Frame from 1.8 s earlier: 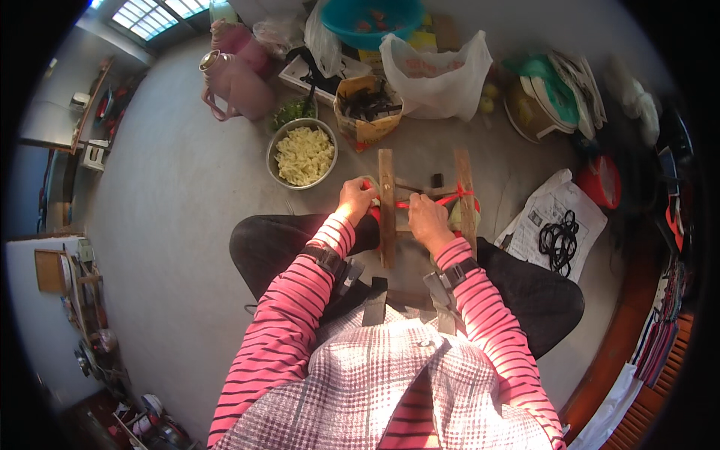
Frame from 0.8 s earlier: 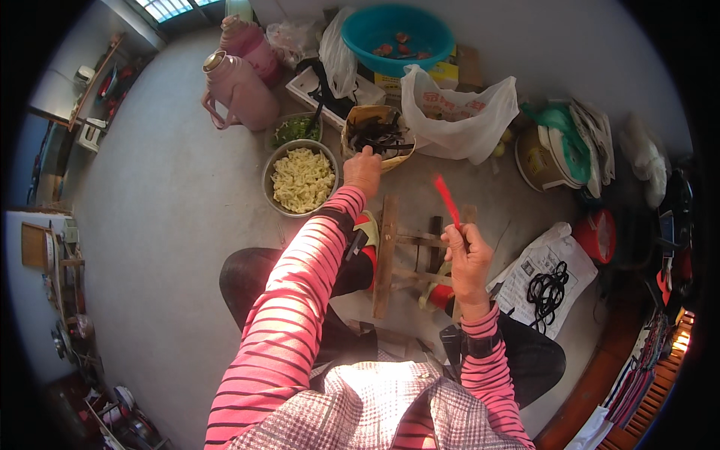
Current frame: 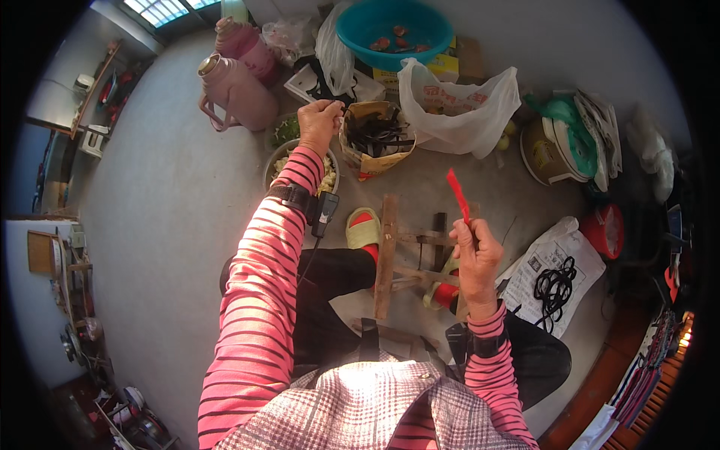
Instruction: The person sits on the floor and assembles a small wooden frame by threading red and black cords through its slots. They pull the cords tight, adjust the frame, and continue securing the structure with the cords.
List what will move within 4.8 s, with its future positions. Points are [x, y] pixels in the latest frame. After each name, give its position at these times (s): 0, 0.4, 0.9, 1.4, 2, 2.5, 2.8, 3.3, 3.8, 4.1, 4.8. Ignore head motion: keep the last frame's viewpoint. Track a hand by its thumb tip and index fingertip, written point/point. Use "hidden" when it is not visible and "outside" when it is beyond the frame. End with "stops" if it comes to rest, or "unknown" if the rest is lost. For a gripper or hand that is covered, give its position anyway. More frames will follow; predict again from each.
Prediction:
red cord: [464, 206] [474, 214] [482, 229] [454, 246] [429, 251] [430, 248] [422, 253] [422, 252] [419, 259] [410, 253] [429, 267]
short black cord: [343, 116] [348, 105] [339, 104] [407, 253] [420, 272] [419, 262] [425, 265] [432, 252] [419, 266] [412, 275] [418, 276]
left hand: [339, 101]/[344, 105] [327, 90]/[336, 94] [321, 84]/[337, 90] [411, 220]/[412, 217] [429, 257]/[433, 251] [417, 247]/[418, 254] [428, 262]/[424, 268] [428, 255]/[423, 266] [419, 246]/[421, 260] [414, 253]/[417, 260] [418, 266]/[425, 261]
right hand: [460, 223]/[459, 233] [468, 227]/[464, 236] [476, 241]/[468, 247] [450, 264]/[447, 270] [431, 264]/[427, 264] [439, 262]/[438, 261] [432, 268]/[435, 266] [436, 262]/[439, 255] [433, 274]/[437, 269] [431, 284]/[424, 277] [437, 249]/[428, 270]

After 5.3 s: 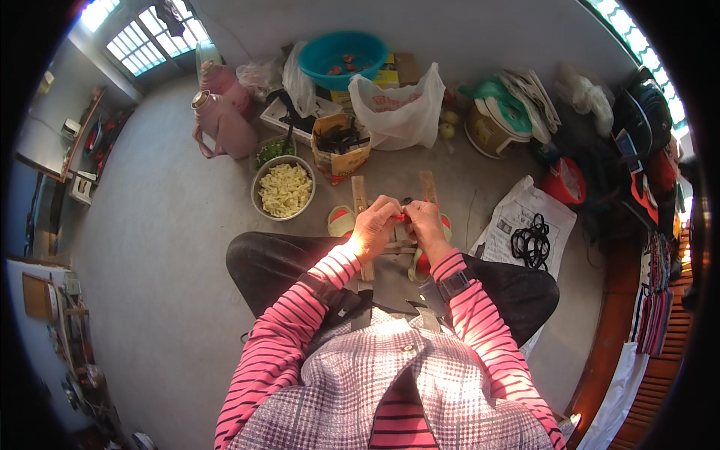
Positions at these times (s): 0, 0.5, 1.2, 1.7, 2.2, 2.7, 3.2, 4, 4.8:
red cord: [401, 217] [391, 208] [394, 221] [393, 219] [395, 210] [397, 195] [410, 199] [430, 205] [428, 206]
short black cord: [395, 228] [404, 214] [390, 204] [387, 203] [387, 203] [389, 204] [392, 194] [395, 211] [396, 217]
left hand: [396, 221]/[400, 217] [396, 211]/[393, 215] [397, 213]/[398, 219] [393, 205]/[391, 219] [389, 200]/[392, 207] [388, 198]/[392, 204] [391, 204]/[386, 195] [389, 212]/[390, 202] [391, 220]/[392, 213]
right hand: [405, 208]/[406, 217] [409, 202]/[409, 211] [394, 205]/[392, 203] [399, 208]/[397, 207] [403, 196]/[407, 198] [404, 198]/[396, 181] [397, 203]/[400, 202] [396, 216]/[394, 212] [394, 223]/[398, 218]

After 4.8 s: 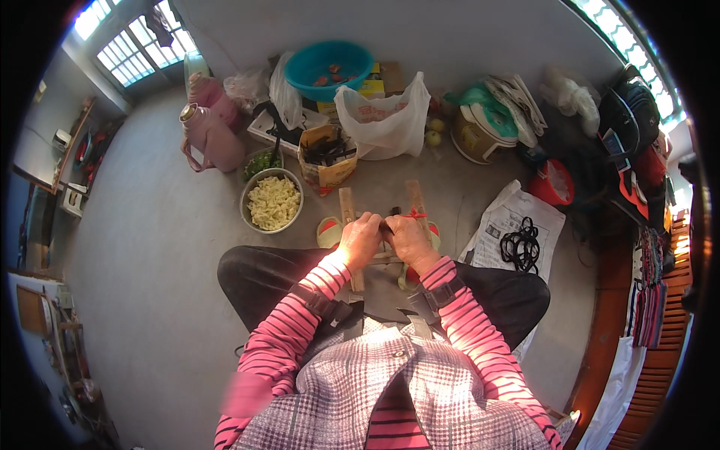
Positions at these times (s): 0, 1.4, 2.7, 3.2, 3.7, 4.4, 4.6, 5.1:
red cord: [416, 216] [415, 214] [414, 216] [384, 227] [386, 227] stops
right hand: [383, 234]/[387, 229] [390, 221]/[392, 221] [384, 232]/[384, 229] [387, 229]/[388, 227] [390, 227]/[388, 230] stops

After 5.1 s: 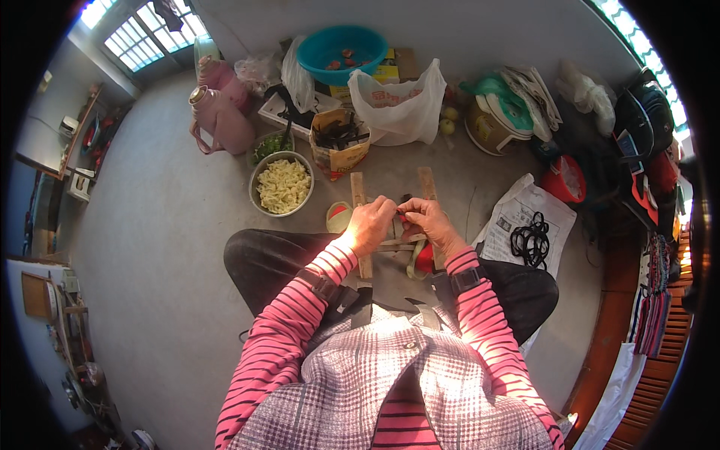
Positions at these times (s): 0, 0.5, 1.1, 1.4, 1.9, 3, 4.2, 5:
left hand: [391, 215]/[390, 210] [392, 209]/[389, 205] [384, 210]/[378, 220] [382, 214]/[377, 211] [387, 220]/[389, 214] [394, 224]/[397, 215] [395, 219]/[387, 218] [394, 237]/[387, 235]

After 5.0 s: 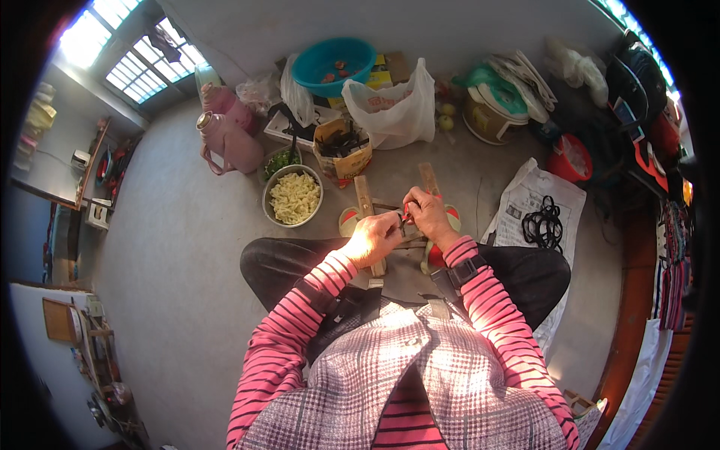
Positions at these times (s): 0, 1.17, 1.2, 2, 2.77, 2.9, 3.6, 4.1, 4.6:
red cord: [406, 211] [396, 215] [394, 215] [404, 212] [401, 215] [402, 213] [394, 214] [380, 213] [423, 208]
short black cord: [402, 226] [389, 219] [385, 220] [375, 226] [369, 231] [366, 228] [349, 218] [363, 218] [382, 223]
left hand: [398, 232]/[391, 231] [384, 222]/[383, 232] [381, 224]/[380, 236] [371, 232]/[370, 242] [366, 234]/[362, 246] [359, 234]/[356, 244] [345, 236]/[341, 237] [354, 231]/[349, 232] [349, 222]/[348, 231]
right hand: [409, 204]/[406, 204] [402, 211]/[401, 210] [402, 211]/[401, 211] [433, 225]/[449, 204] [432, 226]/[447, 204] [431, 225]/[447, 204] [432, 223]/[449, 205] [386, 217]/[381, 198] [404, 218]/[409, 219]

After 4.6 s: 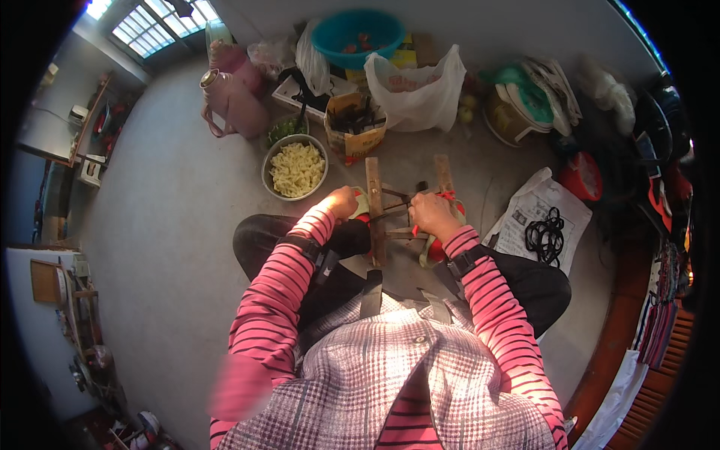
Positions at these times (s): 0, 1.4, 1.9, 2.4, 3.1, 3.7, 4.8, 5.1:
red cord: [433, 200] [392, 210] [409, 200] [410, 199] [409, 200] [410, 199] [411, 204] [407, 208]
short black cord: [388, 209] [366, 214] hidden hidden hidden hidden hidden hidden
left hand: [354, 204]/[351, 212] [353, 212]/[347, 217] [360, 217]/[355, 223] [360, 218]/[357, 219] [356, 215]/[351, 213] [358, 215]/[354, 215] [356, 218]/[351, 214] [349, 213]/[345, 214]
right hand: [413, 208]/[417, 209] [401, 208]/[399, 204] [445, 209]/[460, 202] [437, 222]/[454, 220] [446, 208]/[452, 199] [451, 195]/[452, 192] [443, 197]/[451, 206] [441, 204]/[449, 206]

